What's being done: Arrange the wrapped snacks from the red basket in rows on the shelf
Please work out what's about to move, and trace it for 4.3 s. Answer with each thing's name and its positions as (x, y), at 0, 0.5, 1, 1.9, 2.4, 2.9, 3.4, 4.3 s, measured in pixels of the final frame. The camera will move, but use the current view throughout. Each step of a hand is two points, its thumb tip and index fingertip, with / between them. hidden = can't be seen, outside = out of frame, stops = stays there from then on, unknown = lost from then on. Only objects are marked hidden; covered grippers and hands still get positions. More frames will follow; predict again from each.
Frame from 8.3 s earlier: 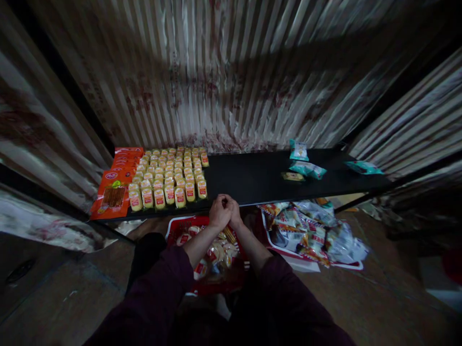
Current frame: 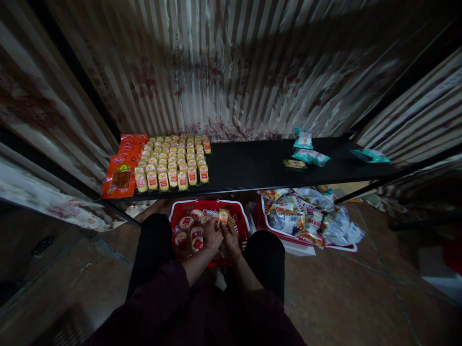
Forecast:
yellow wrapped snack with red label: (223, 217) (223, 214) (226, 210) (226, 200) (227, 195) (225, 188) (227, 182) (226, 164)

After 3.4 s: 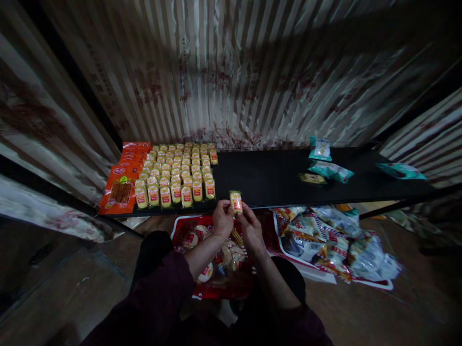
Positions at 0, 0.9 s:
yellow wrapped snack with red label: (236, 202) (236, 180)
left hand: (230, 208)/(231, 204) (234, 188)/(231, 181)
right hand: (238, 212)/(240, 202) (235, 187)/(238, 181)

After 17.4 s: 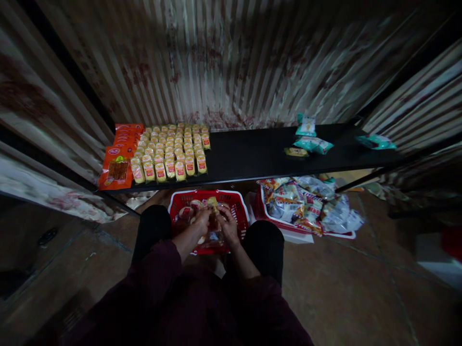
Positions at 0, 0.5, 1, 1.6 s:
yellow wrapped snack with red label: (213, 205) (218, 207) (221, 205) (226, 191)
right hand: (217, 214)/(217, 209) (221, 216)/(220, 212) (221, 211)/(221, 208) (229, 197)/(230, 192)

